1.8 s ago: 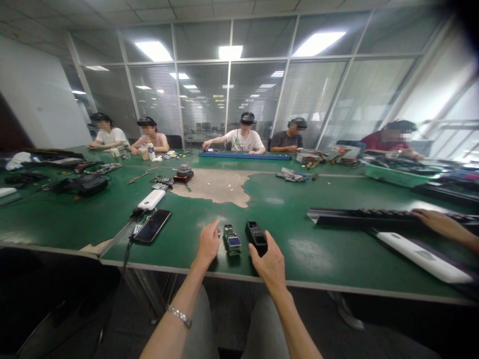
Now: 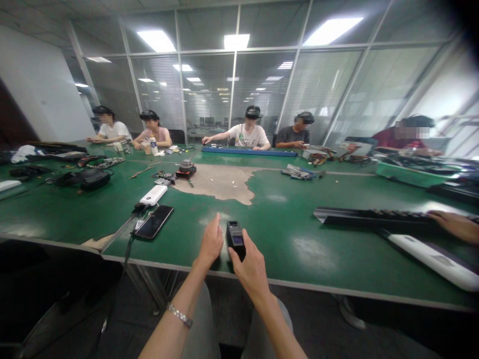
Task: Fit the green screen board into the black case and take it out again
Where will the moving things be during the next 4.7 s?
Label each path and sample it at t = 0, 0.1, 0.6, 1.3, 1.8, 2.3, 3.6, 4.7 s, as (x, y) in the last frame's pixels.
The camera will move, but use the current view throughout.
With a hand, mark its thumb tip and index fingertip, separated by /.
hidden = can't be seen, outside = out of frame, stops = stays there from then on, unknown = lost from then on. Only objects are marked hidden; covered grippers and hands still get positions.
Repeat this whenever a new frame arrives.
black plastic case: (236, 239) (235, 240) (233, 235) (260, 239) (260, 240) (260, 239) (239, 238) (267, 237)
right hand: (234, 249)/(243, 230) (233, 248)/(243, 231) (229, 243)/(241, 229) (256, 245)/(270, 234) (255, 248)/(271, 234) (257, 243)/(270, 232) (236, 247)/(246, 231) (265, 244)/(278, 232)

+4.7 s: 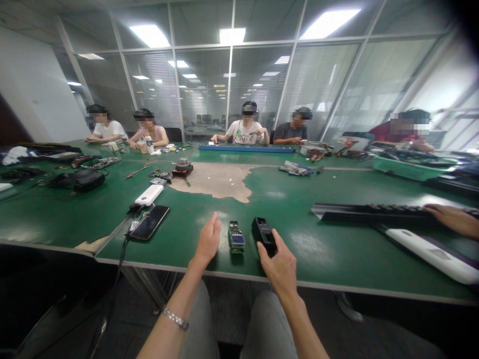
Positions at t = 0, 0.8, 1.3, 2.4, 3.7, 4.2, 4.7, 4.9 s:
black plastic case: (263, 235) (261, 237) (240, 230) (235, 234) (265, 237) (262, 237) (249, 231) (241, 230)
right hand: (262, 243)/(275, 229) (257, 243)/(271, 230) (236, 236)/(249, 222) (233, 243)/(244, 227) (260, 245)/(276, 229) (260, 246)/(270, 229) (247, 239)/(258, 224) (237, 237)/(248, 222)

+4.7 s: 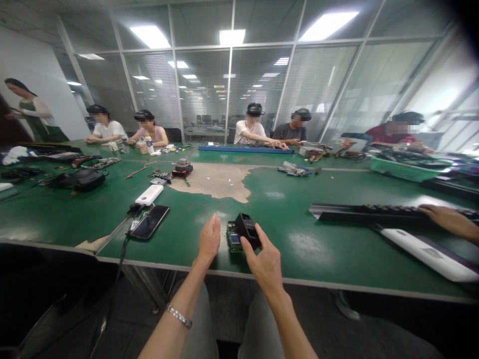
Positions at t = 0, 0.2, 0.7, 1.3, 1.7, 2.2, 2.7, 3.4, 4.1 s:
black plastic case: (248, 230) (239, 229) (235, 233) (233, 238) (234, 233) (260, 227) (263, 235) (262, 235) (234, 228)
right hand: (245, 238)/(256, 224) (235, 236)/(247, 221) (232, 240)/(241, 224) (232, 247)/(241, 229) (232, 241)/(241, 225) (258, 235)/(269, 220) (260, 243)/(271, 228) (260, 241)/(272, 229) (230, 235)/(243, 221)

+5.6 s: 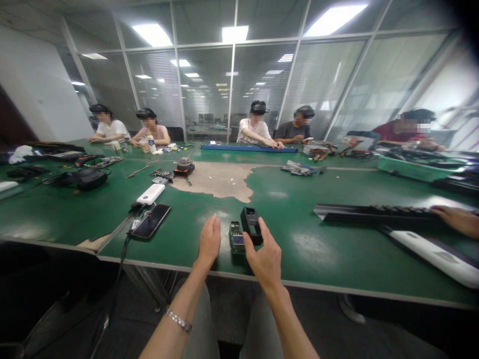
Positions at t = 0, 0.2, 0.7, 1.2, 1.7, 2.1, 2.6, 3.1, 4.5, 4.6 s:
black plastic case: (251, 225) (265, 231) (265, 237) (266, 237) (264, 235) (238, 229) (236, 237) (236, 237) (267, 238) (266, 238)
right hand: (246, 234)/(260, 218) (261, 237)/(275, 224) (262, 242)/(274, 228) (262, 242)/(275, 227) (262, 237)/(271, 228) (232, 234)/(243, 220) (232, 244)/(242, 229) (232, 245)/(243, 228) (263, 244)/(278, 230) (262, 245)/(277, 230)

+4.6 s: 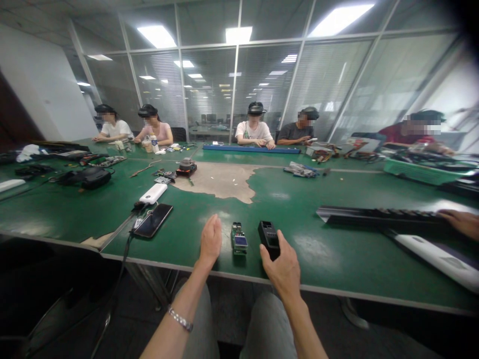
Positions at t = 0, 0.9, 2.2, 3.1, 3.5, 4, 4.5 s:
black plastic case: (269, 239) (245, 231) (239, 239) (258, 233) (259, 238) (260, 238) (245, 233)
right hand: (265, 246)/(280, 231) (241, 237)/(253, 222) (232, 246)/(249, 229) (254, 238)/(267, 225) (255, 246)/(269, 229) (257, 243)/(271, 230) (239, 238)/(258, 223)

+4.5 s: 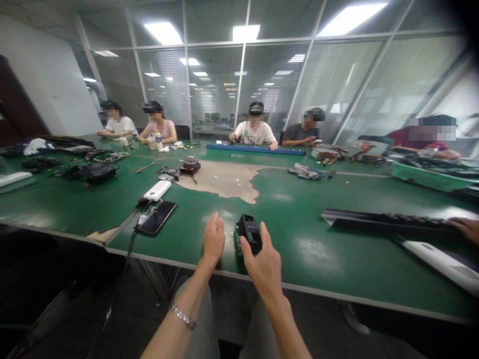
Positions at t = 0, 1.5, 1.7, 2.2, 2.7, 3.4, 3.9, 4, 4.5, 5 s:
black plastic case: (250, 233) (242, 236) (243, 237) (261, 222) (270, 240) (271, 239) (271, 241) (271, 241) (252, 228) (245, 233)
left hand: (220, 219)/(219, 213) (218, 225)/(218, 213) (218, 226)/(217, 212) (219, 226)/(217, 213) (223, 228)/(225, 217) (228, 231)/(230, 217) (228, 234)/(231, 215) (228, 235)/(232, 215) (225, 234)/(226, 213) (226, 232)/(226, 213)
right hand: (244, 238)/(263, 223) (237, 244)/(252, 236) (238, 244)/(252, 238) (256, 231)/(267, 227) (265, 247)/(280, 245) (269, 247)/(283, 239) (269, 246)/(282, 240) (268, 246)/(281, 239) (251, 233)/(260, 227) (242, 237)/(254, 233)

